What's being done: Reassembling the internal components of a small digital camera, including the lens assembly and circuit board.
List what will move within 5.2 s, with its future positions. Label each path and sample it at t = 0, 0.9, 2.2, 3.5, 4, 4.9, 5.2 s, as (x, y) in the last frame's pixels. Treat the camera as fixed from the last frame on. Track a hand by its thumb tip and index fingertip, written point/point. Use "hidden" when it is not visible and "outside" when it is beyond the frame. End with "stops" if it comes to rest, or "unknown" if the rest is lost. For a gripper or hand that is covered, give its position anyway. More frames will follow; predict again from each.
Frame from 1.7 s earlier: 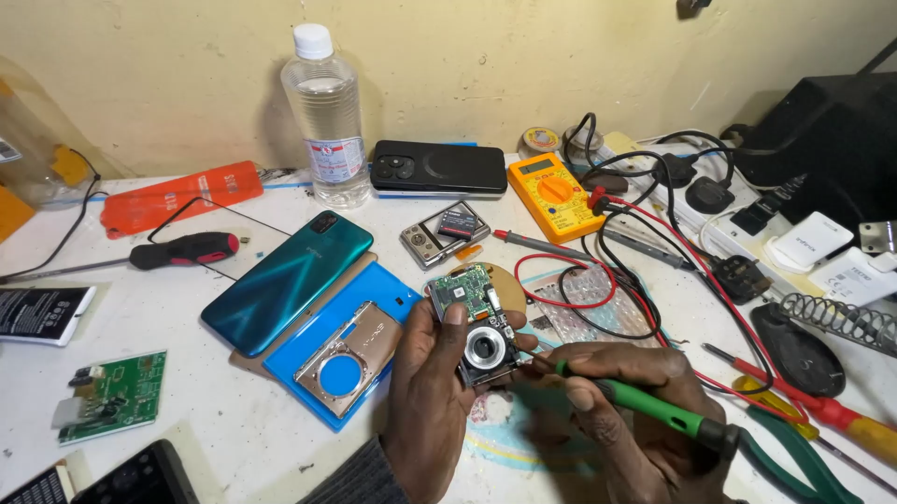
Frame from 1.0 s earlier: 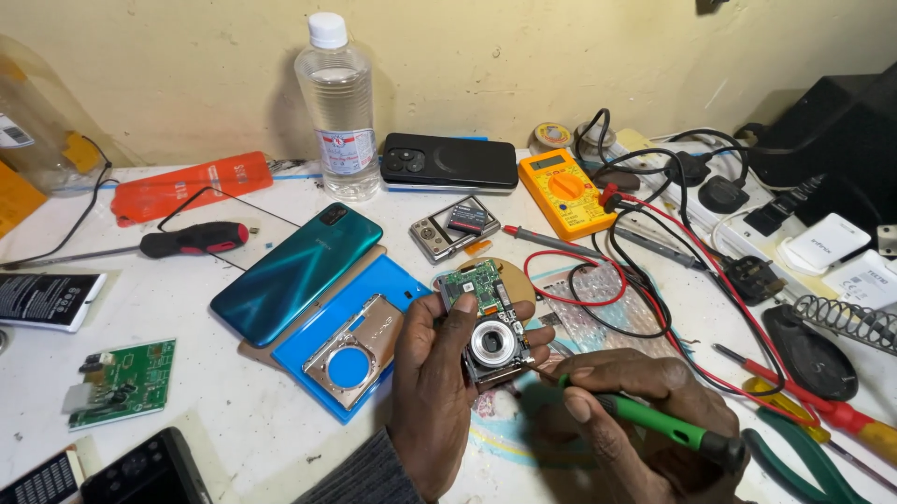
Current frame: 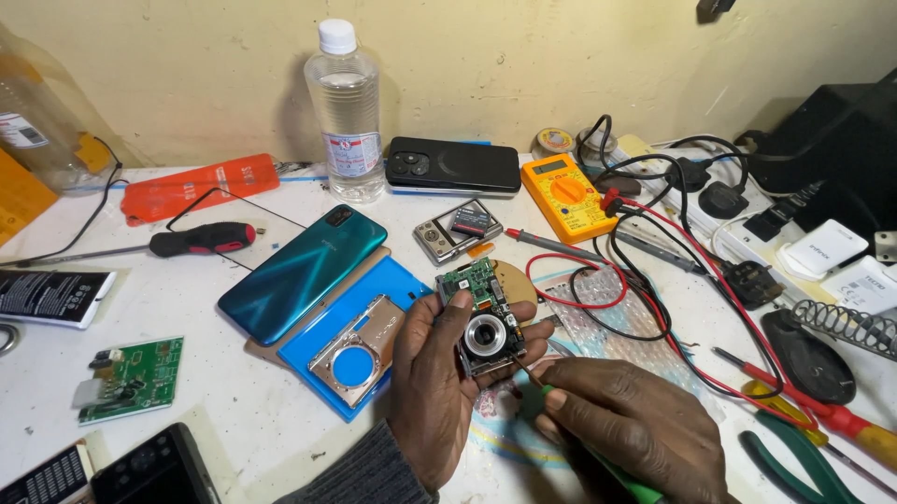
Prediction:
small digital camera chassis with lens and circuit board: (481, 318) (486, 320) (491, 318) (497, 319) (496, 320) (566, 343) (566, 329)
green precision screwdriver with black cap: (596, 455) (580, 454) (622, 417) (642, 400) (644, 399) (644, 324) (653, 324)
left hand: (463, 293)/(483, 298) (470, 295)/(472, 302) (491, 312)/(491, 282) (506, 337)/(495, 279) (513, 335)/(494, 284) (539, 344)/(516, 281) (535, 330)/(525, 290)
right hand: (534, 428)/(542, 394) (520, 434)/(524, 399) (561, 396)/(569, 373) (587, 386)/(594, 357) (592, 386)/(597, 354) (606, 314)/(591, 286) (609, 313)/(601, 288)

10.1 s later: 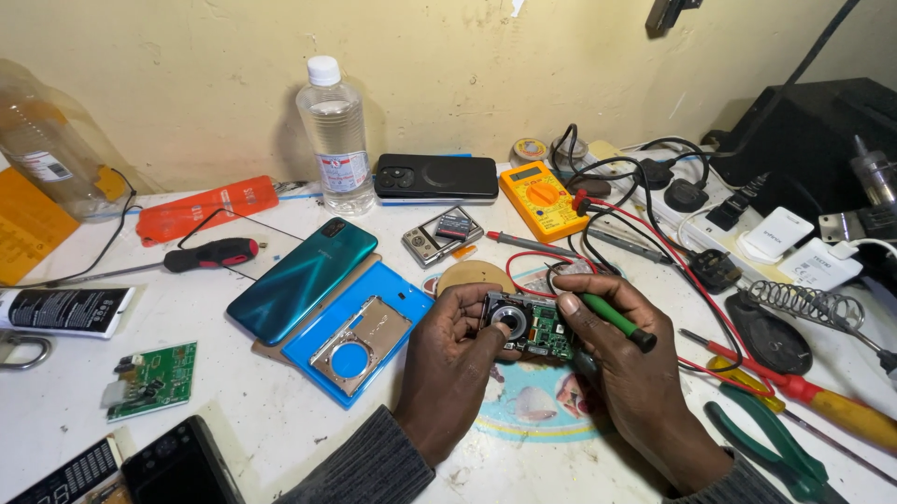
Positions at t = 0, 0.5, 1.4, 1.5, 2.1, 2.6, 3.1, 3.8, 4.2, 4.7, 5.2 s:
small digital camera chassis with lens and circuit board: (528, 326) (530, 309) (544, 313) (540, 308) (516, 306) (508, 315) (528, 328) (541, 349) (540, 350) (539, 341) (523, 329)
green precision screwdriver with black cap: (603, 308) (624, 299) (646, 300) (645, 302) (621, 325) (583, 348) (614, 338) (626, 340) (626, 342) (625, 335) (607, 332)
left hand: (502, 325)/(503, 293) (506, 326)/(491, 286) (524, 341)/(480, 277) (513, 336)/(479, 274) (551, 364)/(462, 252) (551, 354)/(471, 255) (562, 374)/(495, 274) (576, 400)/(522, 279) (565, 387)/(518, 276) (544, 395)/(521, 271) (562, 367)/(500, 261)
right hand: (564, 301)/(555, 284) (584, 296)/(571, 271) (606, 309)/(592, 273) (602, 313)/(594, 278) (561, 353)/(573, 305) (543, 357)/(522, 299) (568, 356)/(537, 318) (568, 351)/(554, 325) (564, 353)/(550, 324) (594, 336)/(553, 337) (566, 369)/(543, 337)

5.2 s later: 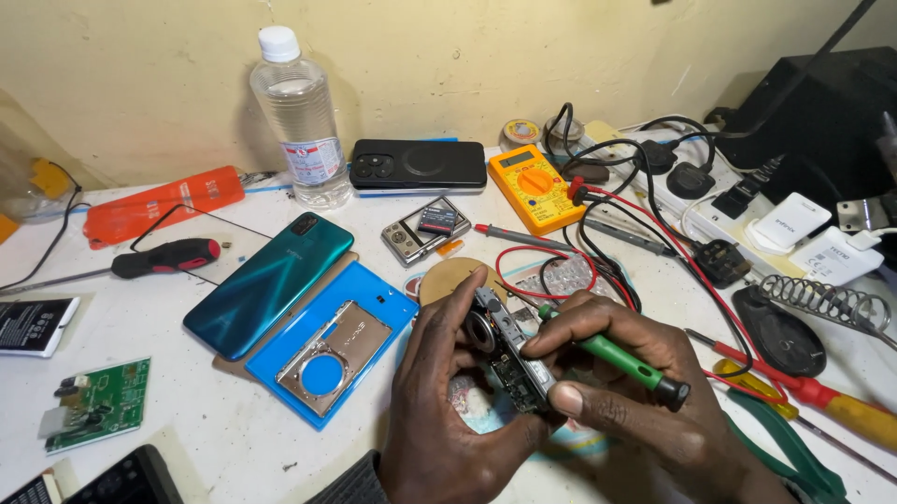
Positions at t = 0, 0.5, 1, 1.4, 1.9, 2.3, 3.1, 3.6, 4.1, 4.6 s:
small digital camera chassis with lens and circuit board: (512, 350) (523, 364) (519, 364) (522, 364) (520, 367) (516, 365) (535, 383) (540, 390) (541, 392) (499, 372)
green precision screwdriver with black cap: (610, 354) (612, 345) (602, 347) (598, 353) (607, 357) (642, 342) (635, 339) (635, 333) (629, 329) hidden
left hand: (557, 395)/(485, 269) (537, 411)/(504, 286) (516, 424)/(515, 284) (538, 388)/(520, 285) (541, 412)/(511, 280) (521, 406)/(515, 282) (543, 428)/(533, 295) (541, 430)/(542, 301) (548, 434)/(549, 305) (529, 401)/(503, 281)
right hand: (562, 399)/(535, 357) (547, 392)/(539, 334) (529, 395)/(539, 334) (540, 382)/(544, 337) (547, 370)/(545, 342) (593, 339)/(587, 301) (589, 346)/(587, 312) (590, 352)/(586, 315) (589, 351)/(585, 319) (561, 347)/(557, 306)

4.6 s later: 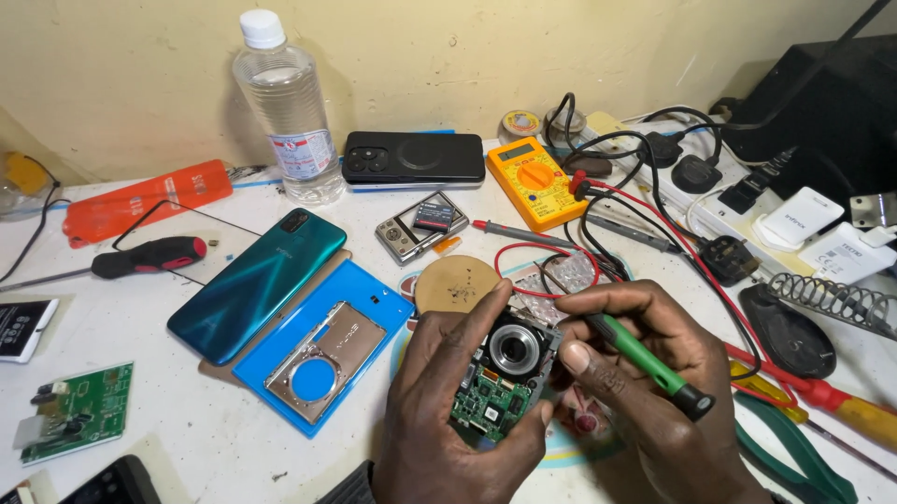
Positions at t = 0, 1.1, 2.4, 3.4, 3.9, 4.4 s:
small digital camera chassis with lens and circuit board: (503, 378) (491, 373) (532, 411) (519, 402) stops
green precision screwdriver with black cap: hidden (592, 305) (577, 320) stops
left hand: (536, 408)/(507, 282) (469, 336)/(518, 340) (471, 414)/(534, 371) (464, 404)/(521, 371) (473, 400)/(520, 365) (480, 399)/(527, 368)
right hand: (569, 351)/(564, 306) (544, 368)/(570, 369) (573, 416)/(548, 388) (570, 396)/(560, 392) (548, 419)/(556, 378) (548, 429)/(563, 391)

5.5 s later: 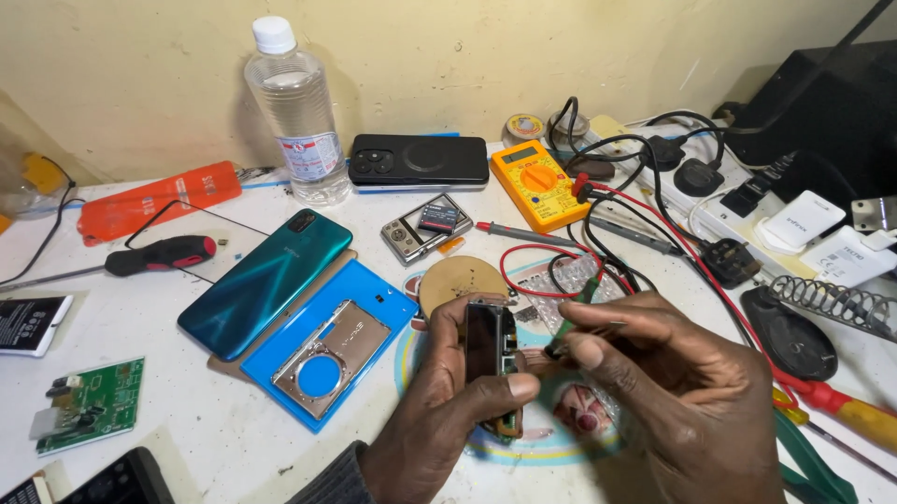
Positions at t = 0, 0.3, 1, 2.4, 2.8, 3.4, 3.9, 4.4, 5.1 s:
small digital camera chassis with lens and circuit board: (492, 364) (481, 350) (473, 353) (471, 357) (474, 359) (479, 352) (471, 348) (460, 345) (459, 349)
tiny dark camera component: (555, 351) (543, 364) (517, 388) (511, 394) (514, 404) (517, 394) (524, 384) (516, 392) (516, 389)
left hand: (524, 374)/(512, 297) (530, 404)/(481, 289) (534, 406)/(478, 278) (531, 405)/(471, 295) (535, 418)/(479, 279) (530, 411)/(489, 280) (498, 343)/(474, 259) (484, 335)/(450, 259) (481, 336)/(452, 298)
right hand: (575, 348)/(569, 310) (562, 372)/(586, 362) (529, 395)/(571, 406) (523, 406)/(559, 414) (531, 416)/(569, 425) (530, 403)/(565, 413) (540, 389)/(578, 390) (522, 399)/(552, 412) (524, 390)/(555, 411)

